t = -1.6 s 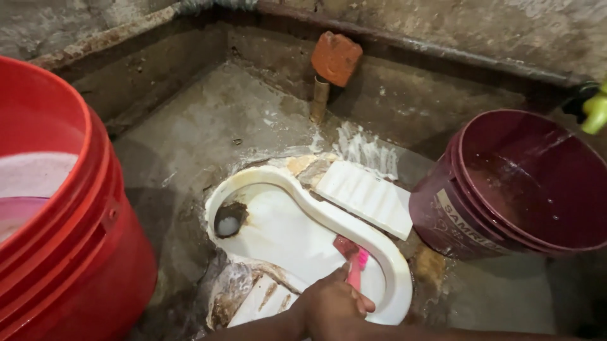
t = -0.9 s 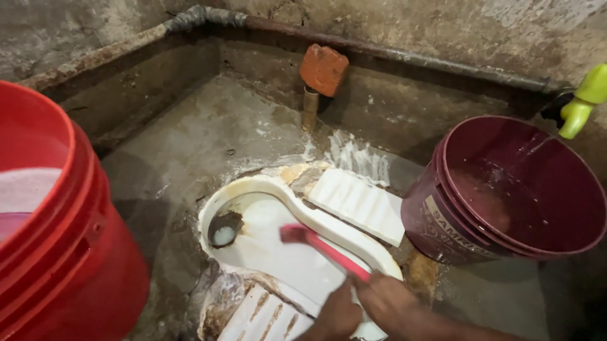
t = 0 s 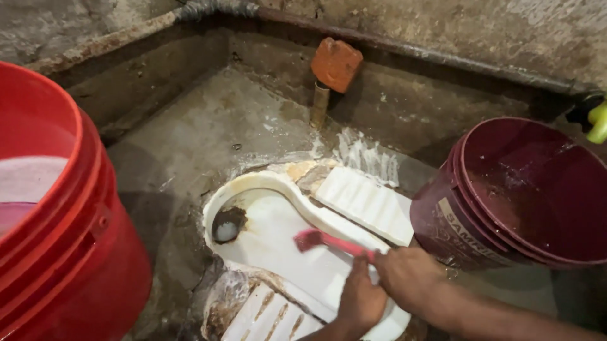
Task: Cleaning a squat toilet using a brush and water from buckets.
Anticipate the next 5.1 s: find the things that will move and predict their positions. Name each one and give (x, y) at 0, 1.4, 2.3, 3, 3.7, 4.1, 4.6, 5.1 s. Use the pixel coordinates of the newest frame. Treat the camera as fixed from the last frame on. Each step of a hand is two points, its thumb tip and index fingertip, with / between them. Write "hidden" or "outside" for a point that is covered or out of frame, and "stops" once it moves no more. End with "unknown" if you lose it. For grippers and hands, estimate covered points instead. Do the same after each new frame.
pink toilet brush: (341, 246) (316, 266) (344, 268) (301, 237) (280, 228) (283, 214) (287, 219) (267, 253)
left hand: (388, 275)/(359, 247) (299, 272)/(316, 270) (304, 300)/(322, 276) (289, 297)/(299, 284) (273, 285)/(287, 247) (292, 291)/(293, 279) (235, 224)/(242, 225) (231, 232)/(241, 233)
right hand: (391, 273)/(385, 260) (336, 275)/(332, 264) (380, 300)/(380, 291) (341, 256)/(334, 242) (296, 249)/(296, 250) (308, 251)/(298, 241) (322, 233)/(317, 227) (308, 262)/(292, 255)

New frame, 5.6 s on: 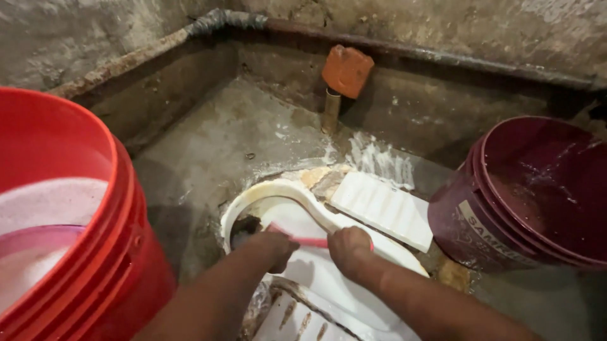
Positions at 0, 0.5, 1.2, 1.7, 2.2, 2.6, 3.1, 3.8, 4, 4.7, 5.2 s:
pink toilet brush: (313, 242) (301, 249) (298, 271) (341, 277) (308, 272) (312, 232) (309, 211) (302, 220) (287, 229) (277, 230) (281, 229)
left hand: (280, 261)/(291, 251) (302, 281)/(303, 246) (326, 295)/(318, 252) (338, 303)/(332, 262) (321, 297)/(323, 269) (328, 286)/(324, 253) (331, 242)/(335, 231) (316, 242)/(318, 234) (312, 245)/(314, 246) (306, 238)/(299, 242) (310, 244)/(309, 251)
right hand: (334, 251)/(323, 242) (326, 261)/(326, 259) (346, 263)/(345, 263) (349, 275)/(350, 272) (337, 277)/(340, 275) (347, 249)/(348, 248) (350, 229)/(352, 231) (331, 242)/(340, 239) (315, 247)/(318, 248) (307, 238)/(309, 241) (307, 238)/(310, 239)

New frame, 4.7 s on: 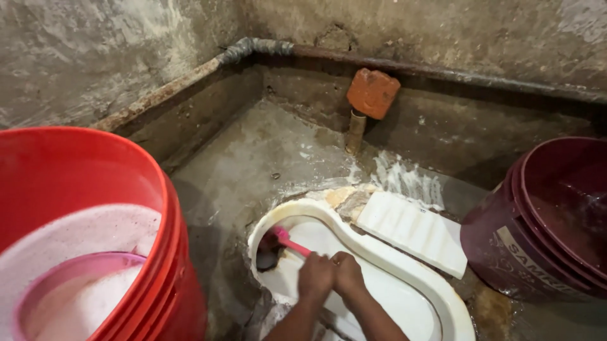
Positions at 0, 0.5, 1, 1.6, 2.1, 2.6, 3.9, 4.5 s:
pink toilet brush: (300, 249) (303, 249) (321, 238) (334, 248) (332, 241) (306, 259) (329, 271) (326, 259)
left hand: (330, 258)/(322, 262) (332, 265)/(331, 271) (331, 261)/(324, 258) (341, 267)/(334, 265) (322, 259)/(313, 258) (301, 269)/(284, 241) (334, 279)/(336, 255) (339, 264)/(344, 253)
right hand: (330, 259)/(332, 262) (331, 259)/(333, 260) (360, 251)/(356, 254) (377, 272)/(369, 271) (378, 260)/(376, 262) (341, 266)/(339, 263) (347, 270)/(355, 260) (376, 254)/(370, 249)

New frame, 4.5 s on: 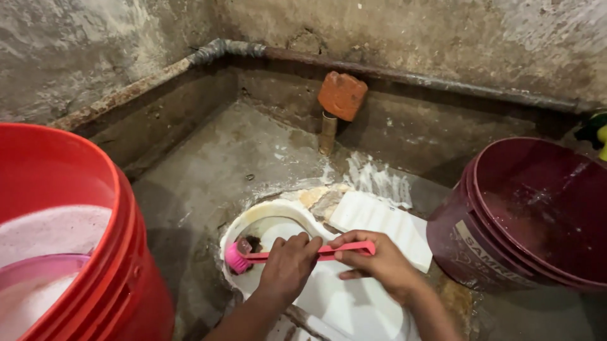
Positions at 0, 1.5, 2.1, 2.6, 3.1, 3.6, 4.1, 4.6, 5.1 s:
pink toilet brush: (299, 254) (265, 267) (267, 271) (288, 297) (273, 296) (256, 277) (262, 270) (276, 280) (276, 293)
left hand: (312, 259)/(317, 248) (297, 323)/(295, 308) (308, 307)/(307, 293) (328, 317)/(325, 306) (308, 319)/(308, 297) (292, 300)/(292, 282) (293, 301)/(291, 277) (318, 299)/(316, 272) (302, 313)/(306, 285)
right hand: (344, 246)/(339, 242) (316, 317)/(312, 312) (326, 308)/(319, 302) (354, 314)/(346, 310) (327, 308)/(320, 305) (304, 297)/(302, 293) (292, 297)/(293, 289) (331, 302)/(315, 287) (326, 305)/(304, 290)

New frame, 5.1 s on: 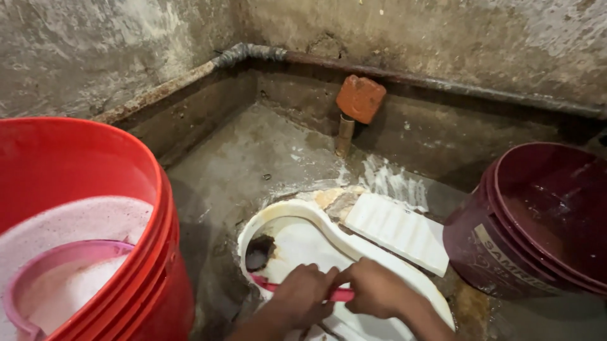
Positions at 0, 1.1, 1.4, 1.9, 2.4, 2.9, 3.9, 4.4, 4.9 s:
pink toilet brush: (300, 291) (298, 256) (305, 265) (284, 292) (316, 274) (310, 273) (312, 245) (309, 242) (320, 239)
left hand: (325, 313)/(329, 286) (300, 283)/(305, 262) (332, 278)/(337, 257) (304, 306)/(305, 303) (348, 288)/(349, 273) (359, 289)/(354, 269) (310, 287)/(316, 263) (327, 287)/(329, 254) (331, 293)/(329, 252)
right hand: (351, 305)/(329, 289) (322, 280)/(324, 266) (363, 281)/(349, 257) (323, 315)/(324, 302) (382, 302)/(358, 283) (388, 299)/(369, 289) (331, 271)/(329, 265) (323, 257)/(326, 244) (342, 256)/(346, 243)

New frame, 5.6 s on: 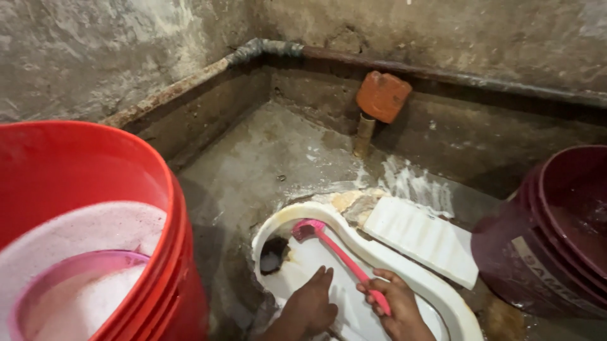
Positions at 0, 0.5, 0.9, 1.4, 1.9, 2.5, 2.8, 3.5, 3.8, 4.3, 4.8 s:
pink toilet brush: (344, 259) (325, 248) (304, 258) (320, 249) (334, 241) (341, 249) (355, 251) (381, 279) (332, 273) (364, 257) (341, 258)
left hand: (328, 307)/(323, 269) (321, 297)/(316, 258) (328, 287)/(322, 267) (334, 288)/(335, 255) (322, 294)/(317, 259) (331, 296)/(323, 262) (348, 312)/(343, 275) (353, 317)/(348, 275) (358, 324)/(354, 282) (335, 316)/(333, 278) (338, 316)/(336, 288)
right hand: (371, 279)/(374, 268) (342, 270)/(344, 256) (315, 275)/(317, 269) (337, 266)/(343, 259) (352, 256)/(358, 248) (370, 263)/(370, 260) (391, 263)/(389, 257) (426, 280)/(423, 263) (374, 293)/(372, 284) (403, 266)/(404, 256) (383, 290)/(382, 285)

